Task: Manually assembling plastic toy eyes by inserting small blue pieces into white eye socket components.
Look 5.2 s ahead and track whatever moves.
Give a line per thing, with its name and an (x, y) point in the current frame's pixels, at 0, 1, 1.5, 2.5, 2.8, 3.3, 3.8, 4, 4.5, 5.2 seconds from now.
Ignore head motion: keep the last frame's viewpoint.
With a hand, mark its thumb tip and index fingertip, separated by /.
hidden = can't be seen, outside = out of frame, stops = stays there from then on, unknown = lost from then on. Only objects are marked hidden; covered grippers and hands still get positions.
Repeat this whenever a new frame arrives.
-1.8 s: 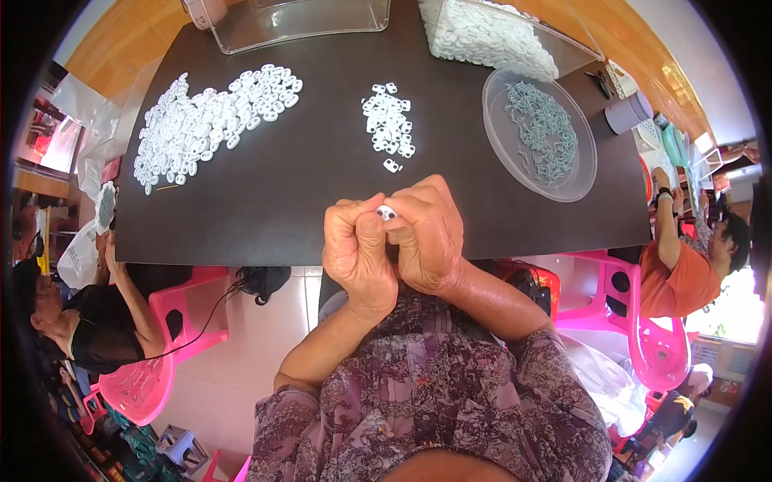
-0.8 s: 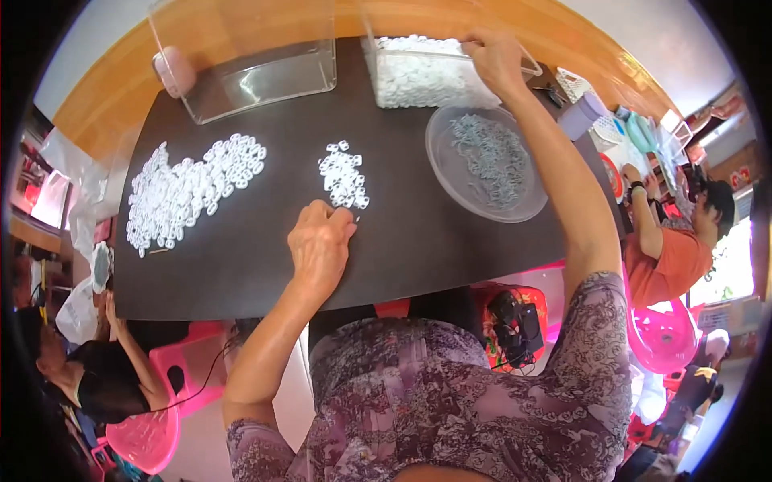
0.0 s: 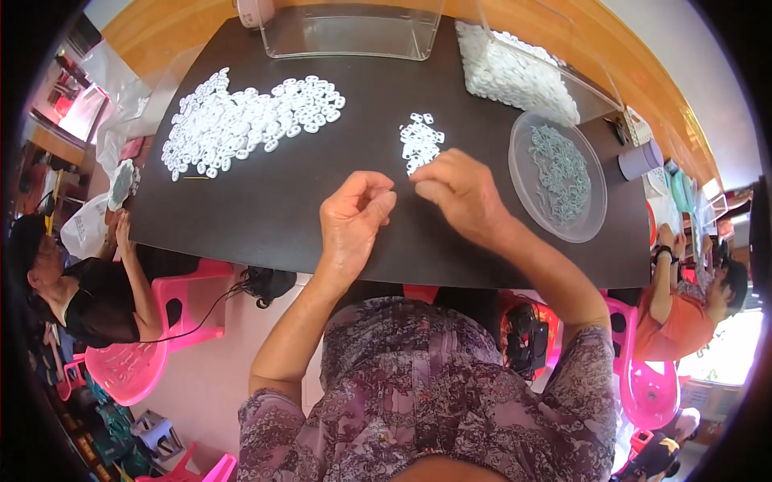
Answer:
small white plastic insert: hidden (407, 211) (425, 209) (427, 218) (423, 220) (418, 224) (406, 214) (406, 219) (391, 215) (365, 212)
small blue spring piece: hidden hidden hidden (432, 222) (429, 223) (421, 219) (414, 216) (410, 216) (401, 216) (378, 211)
left hand: (394, 196)/(390, 190) (392, 210)/(391, 201) (409, 211)/(410, 199) (424, 223)/(423, 199) (421, 225)/(418, 202) (420, 228)/(415, 202) (408, 221)/(402, 190) (402, 220)/(403, 191) (397, 220)/(390, 192) (374, 216)/(368, 191)
right hand: (426, 185)/(423, 178) (537, 205)/(541, 203) (538, 189)/(544, 188) (439, 226)/(440, 215) (437, 226)/(438, 215) (431, 229)/(431, 218) (422, 215)/(421, 208) (418, 218)/(419, 213) (410, 214)/(409, 212) (389, 197)/(387, 195)

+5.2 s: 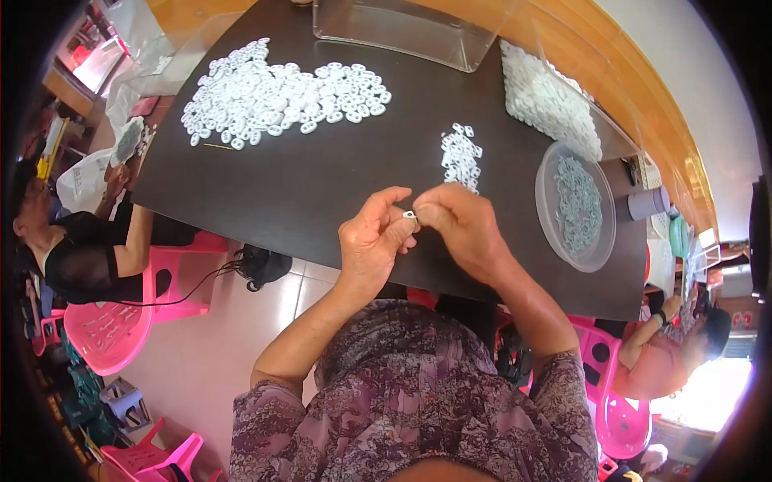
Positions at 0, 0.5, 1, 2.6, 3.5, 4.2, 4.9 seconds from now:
small white plastic insert: (409, 216) (370, 209) (375, 205) hidden (407, 207) (419, 205) (426, 211)
small blue spring piece: (416, 216) (380, 208) (387, 204) hidden hidden hidden hidden
white oval eye socket: hidden (310, 125) (378, 149) (423, 195) (415, 201) (425, 206) (434, 216)
left hand: (412, 220)/(409, 195) (372, 215)/(371, 192) (378, 209)/(378, 188) unknown
right hand: (430, 205)/(427, 202) (332, 134)/(319, 127) (388, 150)/(383, 145) (429, 194)/(425, 184) (425, 200)/(419, 192) (434, 215)/(429, 200) (436, 227)/(438, 206)

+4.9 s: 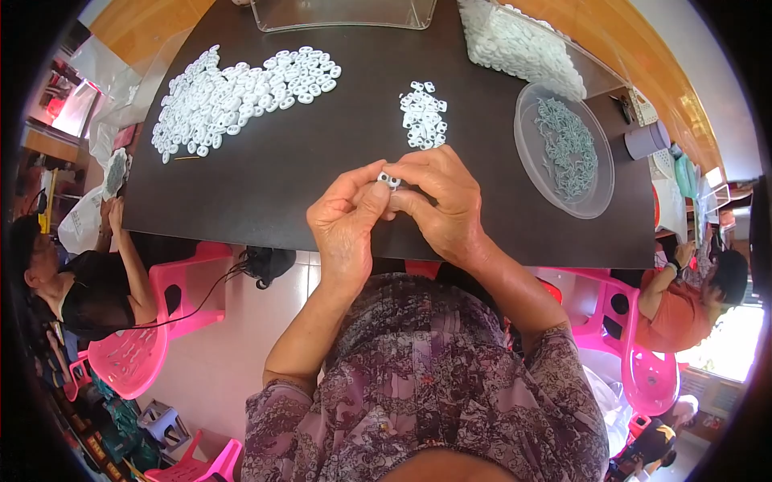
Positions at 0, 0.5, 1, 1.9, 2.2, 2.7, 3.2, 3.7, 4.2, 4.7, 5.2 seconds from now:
small white plastic insert: (384, 178) (387, 192) (387, 199) (389, 207) (391, 214) hidden hidden hidden hidden hidden hidden
white oval eye socket: (393, 182) (386, 184) (385, 191) (388, 199) (389, 207) (397, 198) (550, 30) hidden hidden hidden hidden
bunch of white oval eye sockets: (317, 72) (317, 72) (317, 72) (317, 72) (317, 72) (317, 72) (292, 64) (334, 86) (338, 105) (344, 111) (344, 111)
small white plastic insert: hidden hidden hidden hidden hidden hidden hidden hidden hidden (436, 152) (430, 171)
left hand: (381, 183)/(381, 165) (379, 191)/(380, 171) (377, 197)/(380, 180) (373, 203)/(378, 188) (373, 211)/(381, 199) (377, 193)/(385, 189) (353, 99)/(330, 64) (372, 141)/(355, 97) (363, 153)/(374, 131) (396, 176)/(400, 165) (432, 179)/(430, 163)
right hand: (399, 193)/(394, 170) (396, 198)/(394, 176) (390, 206)/(391, 186) (394, 209)/(395, 188) (391, 215)/(399, 197) (401, 202)/(404, 190) (550, 40)/(552, 31) (551, 10)/(557, 10) (477, 128)/(475, 119) (442, 154)/(449, 152) (436, 171)/(436, 164)

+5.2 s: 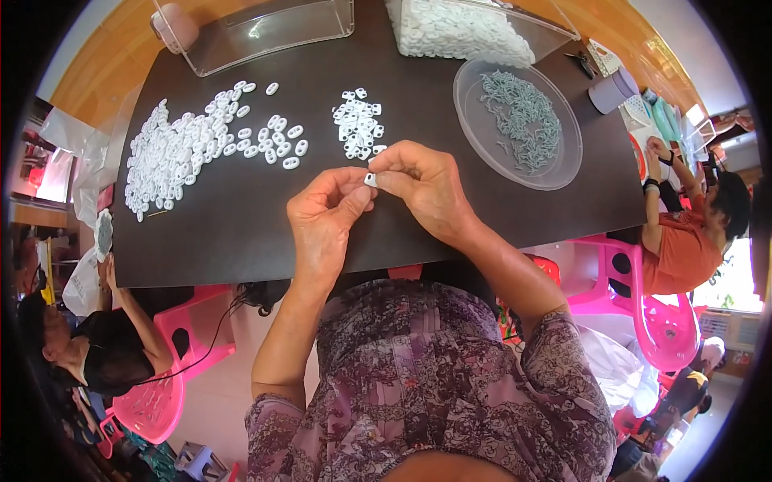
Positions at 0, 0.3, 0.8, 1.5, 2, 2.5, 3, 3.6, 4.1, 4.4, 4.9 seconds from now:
small white plastic insert: (370, 180) (370, 184) (364, 198) (362, 207) (363, 210) (360, 211) (360, 212) (362, 209) (364, 209) (361, 209) (360, 200)
left hand: (371, 188)/(368, 172) (369, 190)/(369, 183) (352, 199)/(355, 189) (360, 207)/(362, 198) (360, 208)/(362, 201) (358, 209)/(362, 202) (357, 208)/(361, 201) (357, 205)/(361, 199) (362, 206)/(364, 201) (358, 207)/(361, 201) (357, 202)/(360, 194)
right hand: (378, 178)/(377, 170) (379, 187)/(379, 180) (513, 142)/(511, 137) (501, 151)/(504, 150) (500, 153)/(500, 149) (505, 145)/(508, 146) (507, 141)/(508, 140) (501, 147)/(503, 149) (504, 144)/(503, 137) (501, 139)/(498, 132) (444, 164)/(442, 152)

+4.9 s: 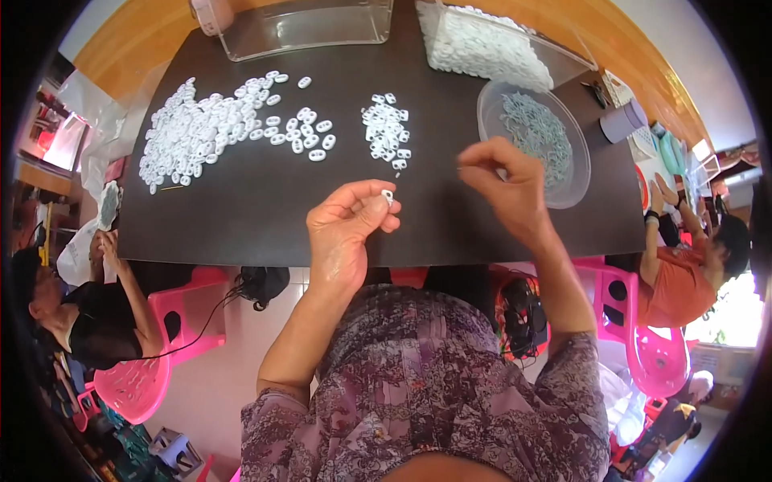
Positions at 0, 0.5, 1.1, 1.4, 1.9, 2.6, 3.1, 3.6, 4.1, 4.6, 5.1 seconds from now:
small white plastic insert: (387, 195) (383, 197) (378, 202) (370, 199) (342, 195) (290, 195) (287, 197) (282, 198) (323, 193) stops
small blue spring piece: (460, 167) (392, 198) (383, 203) (377, 199) (344, 196) (300, 193) (297, 195) (292, 197) (332, 189) stops
white oval eye socket: (317, 154) (317, 154) (317, 154) (317, 154) (317, 154) (313, 151) (319, 171) (310, 184) (342, 175) (346, 176) (340, 179)
left hand: (384, 197)/(387, 189) (381, 196)/(385, 192) (379, 203)/(380, 199) (372, 201)/(373, 197) (344, 196)/(348, 191) (288, 194)/(292, 191) (283, 197)/(287, 194) (282, 199)/(282, 193) (322, 194)/(323, 187) stops
right hand: (469, 172)/(468, 160) (401, 201)/(400, 187) (388, 205)/(389, 194) (379, 200)/(380, 193) (356, 191)/(355, 180) (330, 160)/(323, 161) (331, 173)/(332, 169) (325, 183)/(326, 177) (351, 181)/(347, 167) (357, 182)/(352, 168) (349, 185)/(346, 172)

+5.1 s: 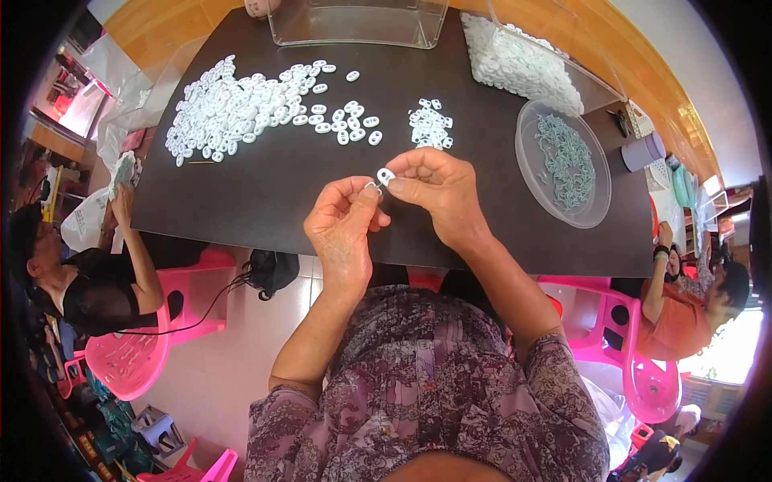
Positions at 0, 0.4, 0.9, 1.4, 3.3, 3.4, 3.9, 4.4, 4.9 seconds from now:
small white plastic insert: (372, 187) (377, 185) (390, 193) (397, 198) (391, 203) (391, 204) (390, 208) (388, 212) hidden
white oval eye socket: (386, 176) (384, 179) (391, 185) (397, 187) (389, 197) (389, 198) (390, 204) (389, 202) (388, 209)
left hand: (371, 186)/(371, 182) (376, 185)/(375, 179) (382, 187)/(382, 172) (384, 189)/(382, 177) (370, 204)/(377, 196) (371, 202)/(377, 196) (370, 202)/(376, 199) (366, 208)/(372, 198) (375, 214)/(376, 204)
right hand: (394, 183)/(391, 170) (392, 187)/(389, 174) (397, 193)/(394, 181) (398, 206)/(402, 178) (387, 206)/(394, 185) (389, 204)/(396, 185) (393, 207)/(396, 189) (386, 217)/(393, 187) (387, 218)/(394, 192)

